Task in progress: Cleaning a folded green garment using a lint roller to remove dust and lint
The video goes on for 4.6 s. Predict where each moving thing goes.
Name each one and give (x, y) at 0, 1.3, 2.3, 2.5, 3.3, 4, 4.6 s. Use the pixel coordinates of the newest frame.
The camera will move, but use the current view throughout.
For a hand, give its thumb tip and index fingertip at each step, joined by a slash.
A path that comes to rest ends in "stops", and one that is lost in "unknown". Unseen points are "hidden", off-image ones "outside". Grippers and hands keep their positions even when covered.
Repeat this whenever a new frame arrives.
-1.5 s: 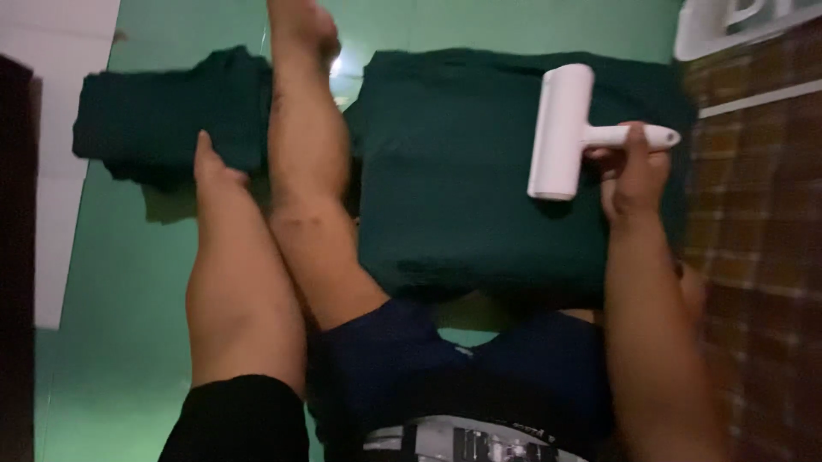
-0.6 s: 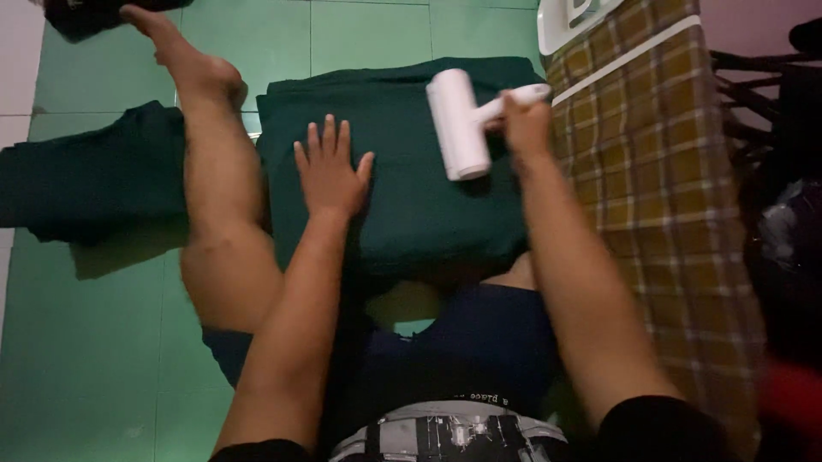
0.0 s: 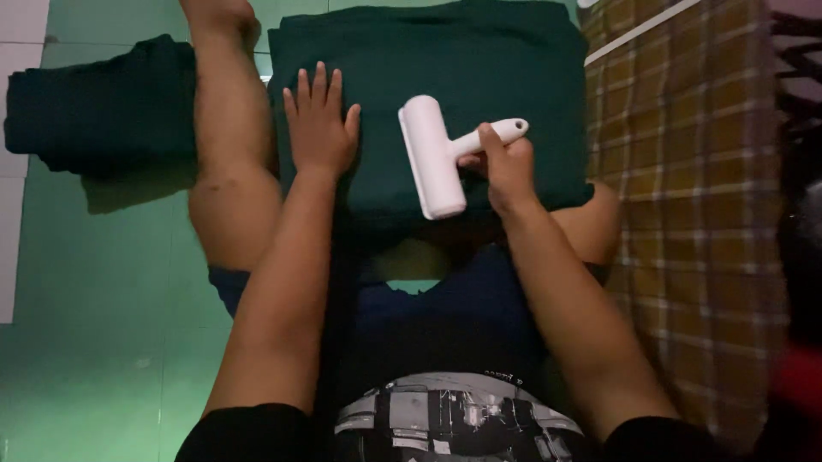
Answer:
white lint roller: (444, 154) (520, 146) (469, 150) (561, 150) (568, 159) (380, 130) (355, 145)
left hand: (357, 106)/(338, 71) (375, 142)/(357, 102) (380, 147)/(363, 107) (380, 150)/(363, 109) (379, 151)/(362, 108) (380, 150)/(366, 136) (317, 129)/(319, 130)
right hand: (492, 124)/(490, 132) (543, 116)/(537, 127) (512, 128)/(510, 136) (602, 132)/(607, 139) (611, 134)/(613, 150) (401, 180)/(395, 150) (474, 116)/(494, 82)

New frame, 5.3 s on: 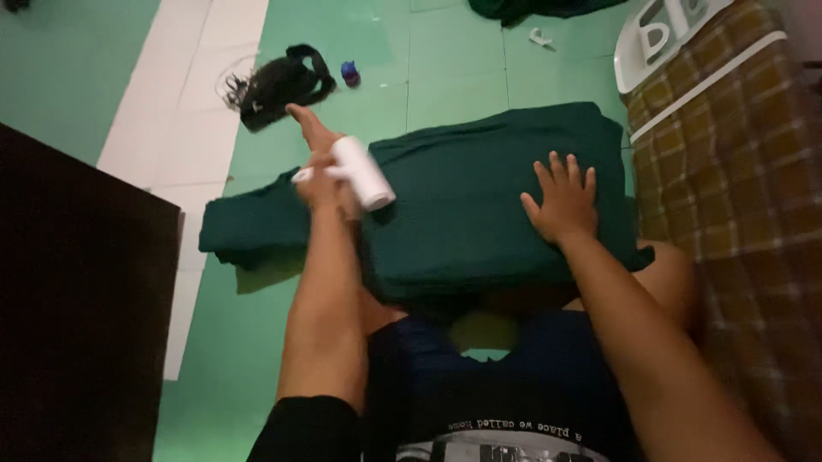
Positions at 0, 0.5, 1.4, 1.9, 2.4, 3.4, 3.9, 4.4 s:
white lint roller: (356, 173) (485, 202) (484, 231) (367, 235) (427, 234) (373, 243) (480, 233) (365, 251)
left hand: (344, 149)/(354, 151) (439, 173)/(450, 181) (437, 206)/(445, 212) (322, 216)/(327, 223) (391, 213)/(393, 218) (337, 223)/(345, 226) (436, 204)/(443, 208) (326, 231)/(330, 234)

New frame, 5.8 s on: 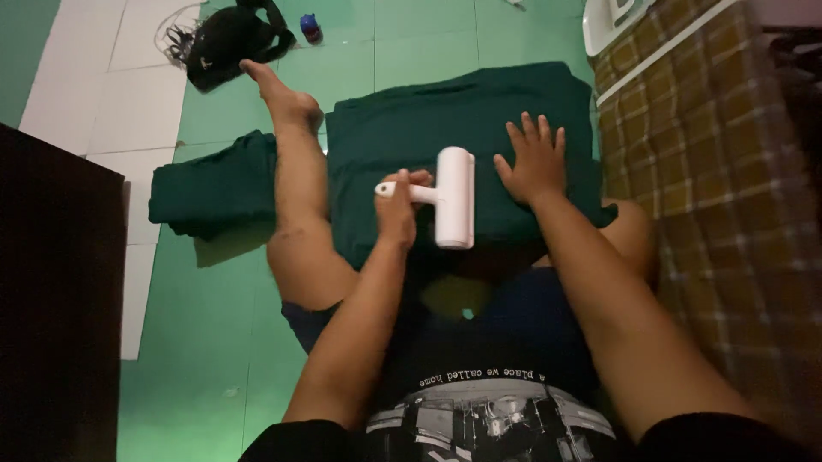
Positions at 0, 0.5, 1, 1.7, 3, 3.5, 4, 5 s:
white lint roller: (444, 196) (350, 208) (447, 204) (410, 195) (392, 208) (398, 188) (384, 209) (350, 201)
left hand: (402, 170)/(410, 178) (304, 186)/(317, 192) (405, 177)/(414, 186) (360, 170)/(377, 177) (353, 183)/(361, 192) (346, 167)/(358, 173) (348, 189)/(354, 191) (321, 182)/(322, 185)

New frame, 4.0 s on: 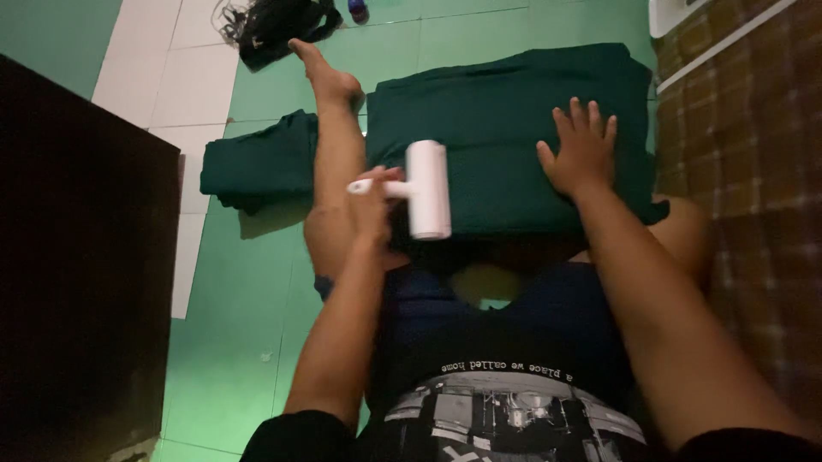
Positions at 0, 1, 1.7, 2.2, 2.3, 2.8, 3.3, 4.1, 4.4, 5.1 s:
white lint roller: (419, 190) (386, 180) (451, 134) (320, 134) (376, 109) (395, 122) (332, 170) (308, 181) (322, 145) (312, 149)
left hand: (385, 168)/(390, 170) (359, 159)/(360, 162) (413, 106)/(410, 113) (280, 121)/(286, 126) (339, 97)/(344, 101) (307, 69)/(330, 88) (355, 186)/(352, 183) (351, 191)/(355, 189) (359, 177)/(363, 175) (374, 178)/(357, 173)
right hand: (541, 143)/(557, 113) (542, 143)/(558, 112) (544, 141)/(559, 111) (545, 142)/(561, 112) (546, 141)/(561, 112) (545, 142)/(561, 110) (547, 146)/(564, 114) (583, 178)/(600, 142) (582, 177)/(600, 141) (592, 187)/(607, 146)

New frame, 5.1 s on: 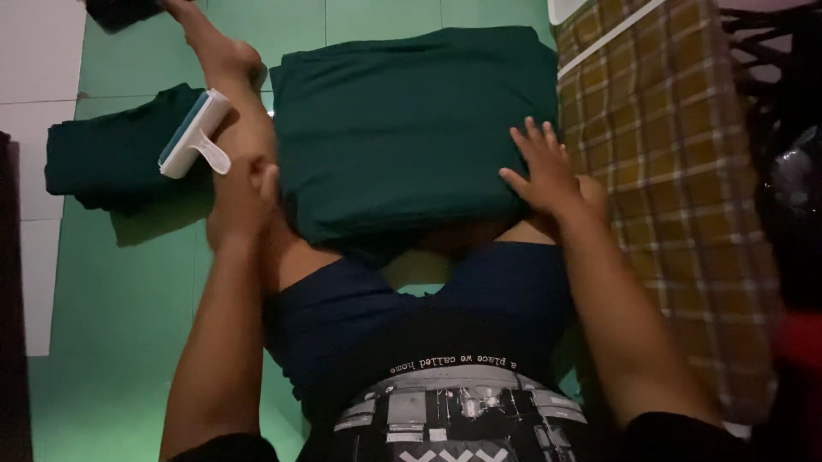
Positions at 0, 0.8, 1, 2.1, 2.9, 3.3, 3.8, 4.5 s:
folded dark green garment: (415, 136) (415, 136) (419, 134) (421, 130) (419, 125) (421, 125) (418, 119) (422, 125)
left hand: (282, 169)/(260, 164) (297, 200)/(280, 196) (286, 193)/(276, 191) (300, 202)/(283, 193) (280, 187)/(263, 188) (288, 180)/(276, 191) (271, 143)/(270, 161) (276, 113)/(268, 118)
right hand: (503, 170)/(514, 131) (569, 165)/(568, 162) (569, 166)/(569, 159) (563, 169)/(572, 166) (568, 139)/(572, 143) (545, 166)/(560, 167) (566, 128)/(577, 119) (569, 103)/(577, 92)

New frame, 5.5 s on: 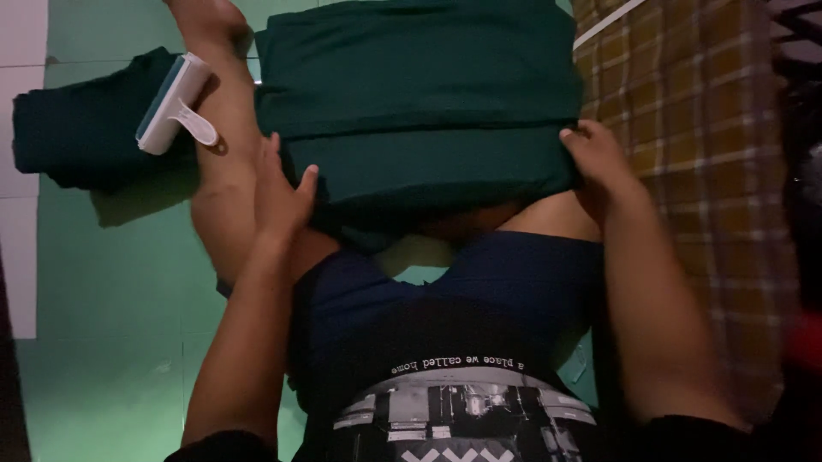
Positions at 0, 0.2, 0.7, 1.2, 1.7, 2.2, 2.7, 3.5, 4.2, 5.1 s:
white lint roller: (177, 108) (177, 108) (180, 109) (295, 125) (380, 104) (415, 100) (486, 103) (472, 102) (469, 101) (482, 115)
left hand: (312, 166)/(273, 131) (265, 146)/(239, 128) (199, 115)/(186, 129) (324, 141)/(346, 130) (418, 97)/(439, 89) (454, 195)/(438, 169) (378, 115)/(361, 81) (345, 109)/(323, 76) stops
right hand: (552, 131)/(570, 120) (550, 126)/(602, 88) (501, 136)/(526, 90) (451, 153)/(454, 123) (455, 117)/(439, 113) (480, 98)/(461, 95) (519, 79)/(514, 81) (507, 74)/(509, 84) (520, 75)/(518, 81) (517, 91)/(525, 97)

